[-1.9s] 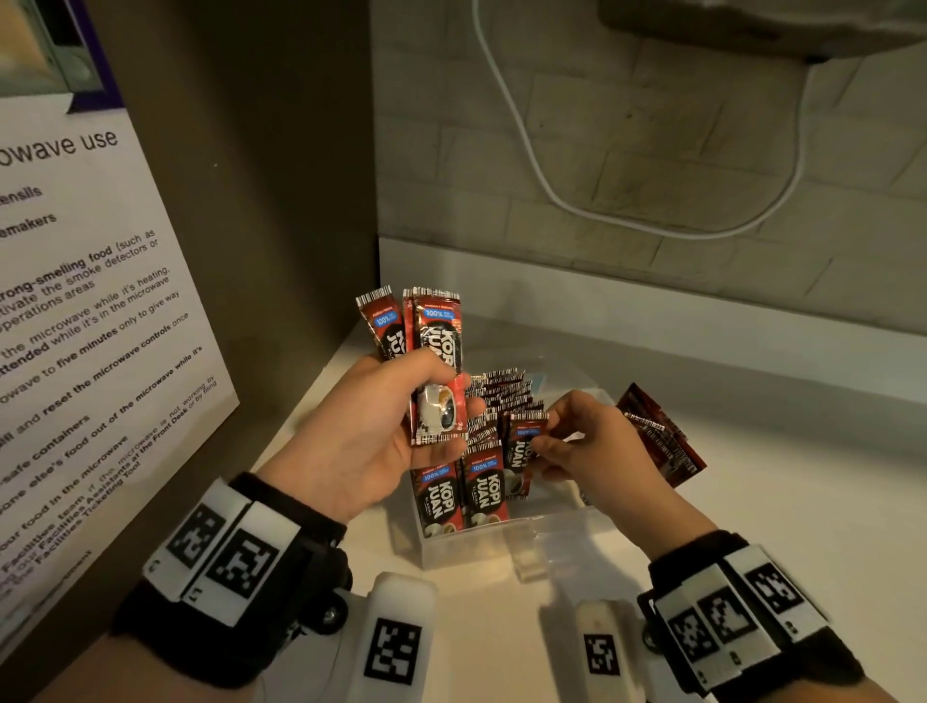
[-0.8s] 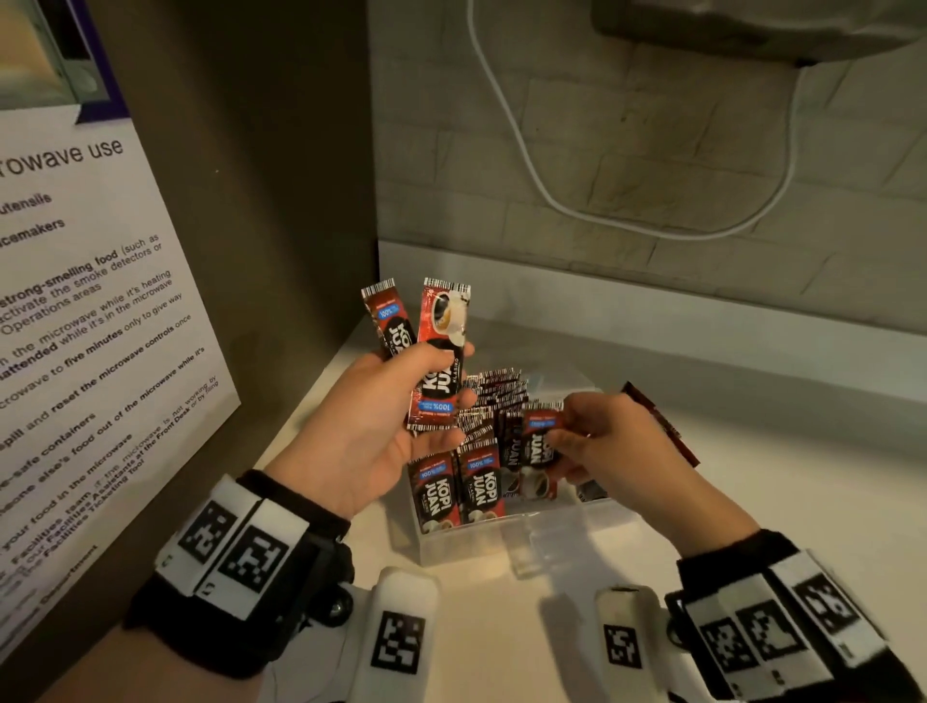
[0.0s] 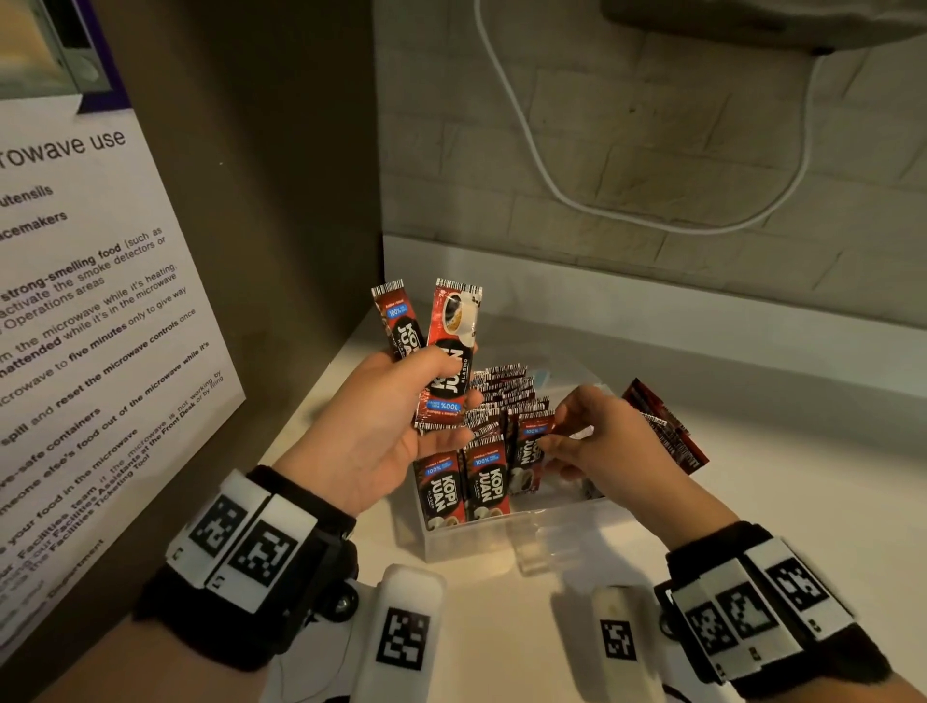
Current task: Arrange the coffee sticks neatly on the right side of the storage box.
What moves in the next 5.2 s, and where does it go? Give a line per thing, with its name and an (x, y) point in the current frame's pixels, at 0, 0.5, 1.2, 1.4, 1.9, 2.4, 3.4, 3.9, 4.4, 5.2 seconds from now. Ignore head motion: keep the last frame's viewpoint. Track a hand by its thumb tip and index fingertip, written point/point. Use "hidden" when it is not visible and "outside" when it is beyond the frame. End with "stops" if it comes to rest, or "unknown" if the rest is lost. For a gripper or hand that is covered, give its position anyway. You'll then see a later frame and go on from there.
red and black coffee stick: (450, 352) (511, 380) (558, 430) (545, 453) (537, 456) (531, 467) (531, 467) hidden hidden hidden
red and black coffee stick: (403, 330) (430, 344) (395, 333) (394, 331) (431, 340) (502, 377) (527, 374) (556, 457) (542, 458) hidden
left hand: (464, 357)/(470, 347) (501, 403)/(500, 373) (419, 316)/(425, 316) (415, 316)/(424, 313) (441, 339)/(453, 339) (509, 382)/(501, 358) (512, 370)/(517, 359) (548, 404)/(517, 322) (516, 432)/(527, 355) (516, 433)/(527, 356)
right hand: (542, 440)/(560, 430) (544, 361)/(540, 360) (566, 430)/(556, 419) (555, 452)/(573, 459) (546, 462)/(565, 453) (542, 446)/(570, 409) (561, 412)/(564, 395) (564, 458)/(571, 454) (544, 473)/(551, 459) (521, 491)/(527, 472)

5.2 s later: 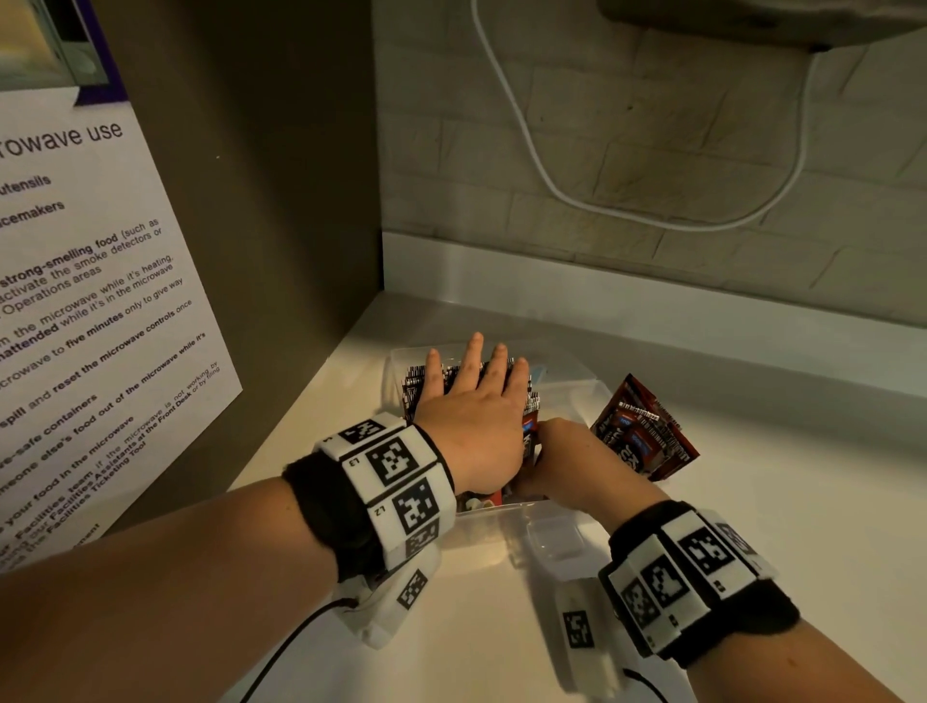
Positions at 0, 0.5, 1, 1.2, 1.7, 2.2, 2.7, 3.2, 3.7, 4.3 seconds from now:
bunch of coffee sticks: (643, 431) (643, 431) (629, 445) (624, 443) (619, 431) (632, 380) (671, 331) (482, 309) (431, 327) (408, 345)
left hand: (508, 426)/(521, 351) (532, 442)/(529, 347) (415, 468)/(372, 366) (431, 482)/(436, 395) (437, 470)/(448, 403) (433, 447)/(431, 392) (403, 392)/(387, 331) (554, 335)/(548, 326) (466, 270)/(418, 234) (424, 273)/(402, 261)
right hand: (514, 484)/(521, 466) (612, 348)/(620, 336) (604, 421)/(600, 392) (620, 412)/(607, 406) (635, 389)/(614, 393) (656, 349)/(644, 342) (692, 303)/(696, 291) (537, 305)/(548, 283) (441, 414)/(499, 359) (590, 433)/(591, 404)

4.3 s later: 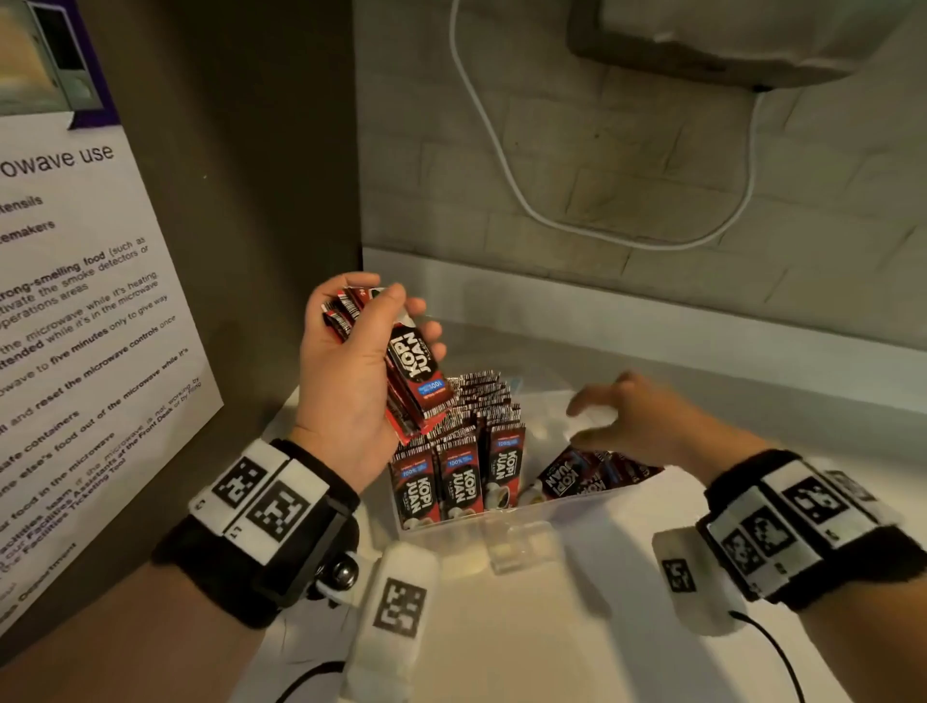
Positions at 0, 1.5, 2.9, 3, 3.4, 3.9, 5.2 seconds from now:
bunch of coffee sticks: (398, 359) (425, 374) (410, 358) (389, 347) (358, 346) (371, 355) (422, 364)
red and black coffee stick: hidden (446, 384) (523, 337) (562, 310) (533, 395) (513, 392) (508, 389)
red and black coffee stick: hidden hidden hidden hidden (368, 350) (380, 361) (524, 319)
left hand: (407, 290)/(386, 279) (423, 309)/(420, 302) (472, 361)/(455, 348) (441, 332)/(431, 335) (372, 297)/(383, 318) (385, 302)/(397, 325) (489, 374)/(473, 343)
right hand: (566, 441)/(567, 414) (471, 387)/(517, 357) (567, 308)/(567, 302) (600, 287)/(603, 278) (546, 376)/(537, 373) (529, 379)/(514, 381) (539, 306)/(543, 295)

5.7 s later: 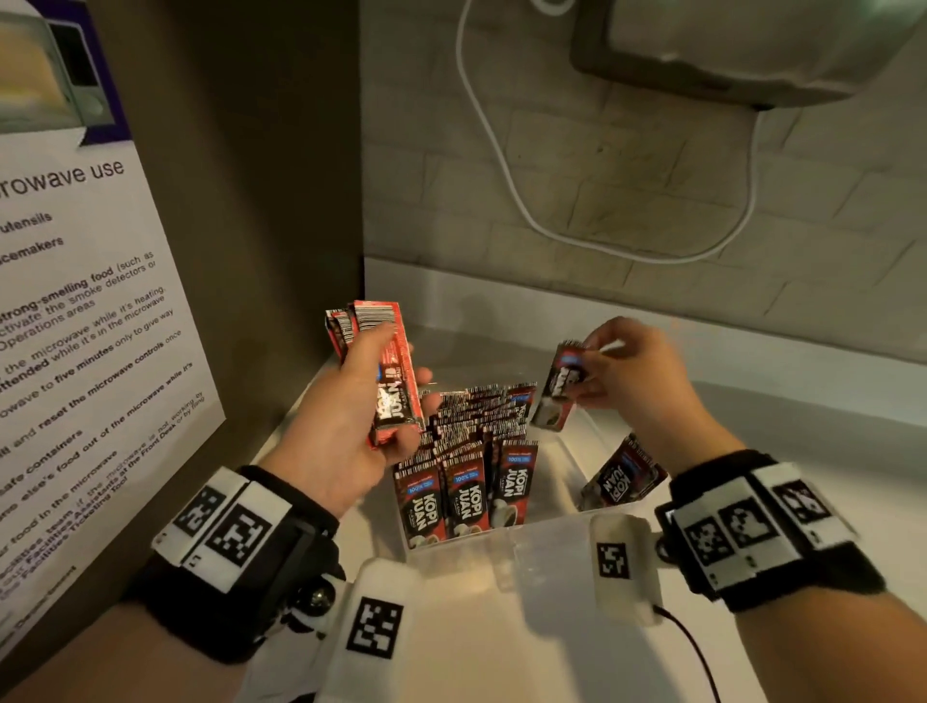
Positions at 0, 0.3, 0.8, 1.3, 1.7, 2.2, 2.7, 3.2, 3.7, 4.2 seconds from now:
bunch of coffee sticks: (381, 368) (382, 376) (390, 378) (426, 384) (423, 381) (414, 378) (420, 379) (380, 356) (418, 348) (393, 367)
red and black coffee stick: (559, 386) (535, 404) (523, 403) (522, 404) hidden hidden hidden hidden hidden hidden
red and black coffee stick: hidden hidden hidden (444, 382) (441, 377) (432, 374) (446, 377) (484, 341) (512, 403) (556, 396)
left hand: (394, 316)/(413, 344) (395, 329)/(415, 352) (407, 329)/(425, 353) (462, 352)/(459, 357) (458, 347)/(458, 355) (446, 345)/(452, 357) (464, 351)/(461, 361) (440, 330)/(427, 325) (494, 361)/(457, 332) (444, 330)/(437, 340)
right hand: (585, 354)/(588, 352) (555, 397)/(548, 399) (540, 396)/(543, 392) (541, 365)/(553, 350) (556, 451)/(536, 445) (552, 435)/(523, 426) (548, 360)/(539, 357) (527, 388)/(531, 368) (516, 360)/(513, 327) (581, 367)/(571, 365)

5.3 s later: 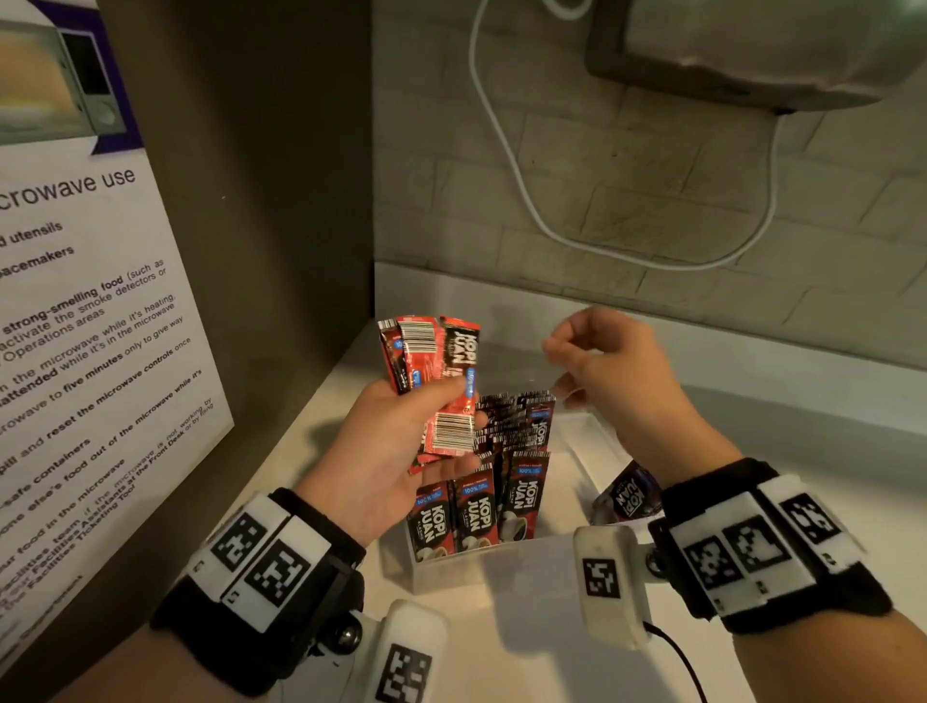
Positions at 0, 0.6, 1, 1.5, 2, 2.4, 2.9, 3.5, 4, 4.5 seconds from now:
bunch of coffee sticks: (435, 387) (415, 373) (410, 367) (375, 366) (381, 373) (430, 365) (384, 359) (368, 339) (463, 366) (395, 358)
red and black coffee stick: (458, 386) (530, 351) (556, 335) (556, 427) (539, 420) (541, 426) (541, 426) hidden hidden hidden
red and black coffee stick: hidden hidden hidden (382, 367) (388, 373) (472, 389) (508, 364) (514, 369) (590, 459) (552, 432)
red and black coffee stick: hidden hidden hidden hidden hidden (433, 355) (383, 353) (368, 338) (463, 366) (416, 363)
left hand: (469, 373)/(471, 367) (490, 386)/(456, 360) (475, 349)/(459, 358) (385, 326)/(406, 344) (397, 345)/(412, 358) (485, 372)/(474, 368) (460, 354)/(432, 347) (453, 338)/(414, 324) (525, 368)/(506, 375) (426, 330)/(427, 340)
right hand: (545, 342)/(555, 344) (573, 347)/(564, 313) (593, 320)/(599, 311) (563, 404)/(560, 405) (563, 413)/(557, 403) (541, 327)/(547, 328) (553, 415)/(557, 384) (567, 415)/(564, 389) (556, 379)/(548, 378) (581, 407)/(568, 409)

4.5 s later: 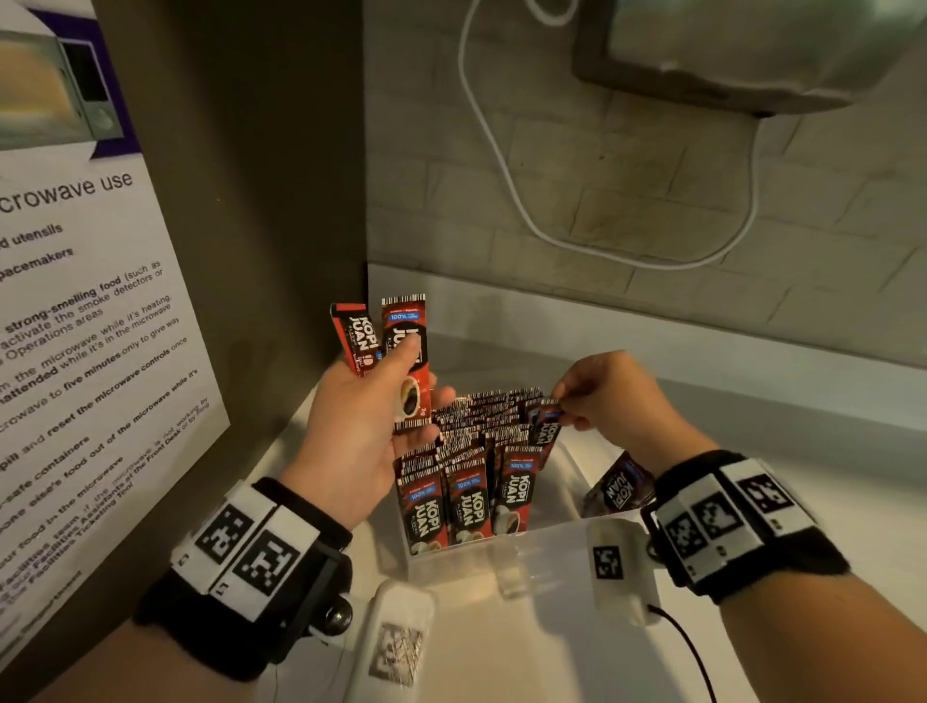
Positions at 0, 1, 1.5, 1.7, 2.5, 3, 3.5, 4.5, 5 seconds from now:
red and black coffee stick: (408, 359) (469, 378) (586, 371) (561, 433) (537, 422) (536, 435) hidden hidden hidden
red and black coffee stick: (359, 341) (403, 360) (388, 369) (402, 354) (429, 366) (463, 375) (494, 391) (559, 433) (545, 437)
left hand: (418, 328)/(419, 337) (471, 373)/(464, 367) (405, 343)/(415, 345) (422, 347)/(427, 339) (442, 371)/(444, 363) (452, 364)/(473, 347) (456, 351)/(460, 322) (440, 359)/(434, 348) (440, 367)/(439, 357)
right hand: (572, 403)/(558, 405) (537, 308)/(542, 316) (606, 339)/(603, 333) (568, 399)/(566, 395) (551, 418)/(548, 403) (537, 297)/(515, 306) (510, 417)/(494, 344) (568, 425)/(564, 423) (549, 444)/(548, 443)

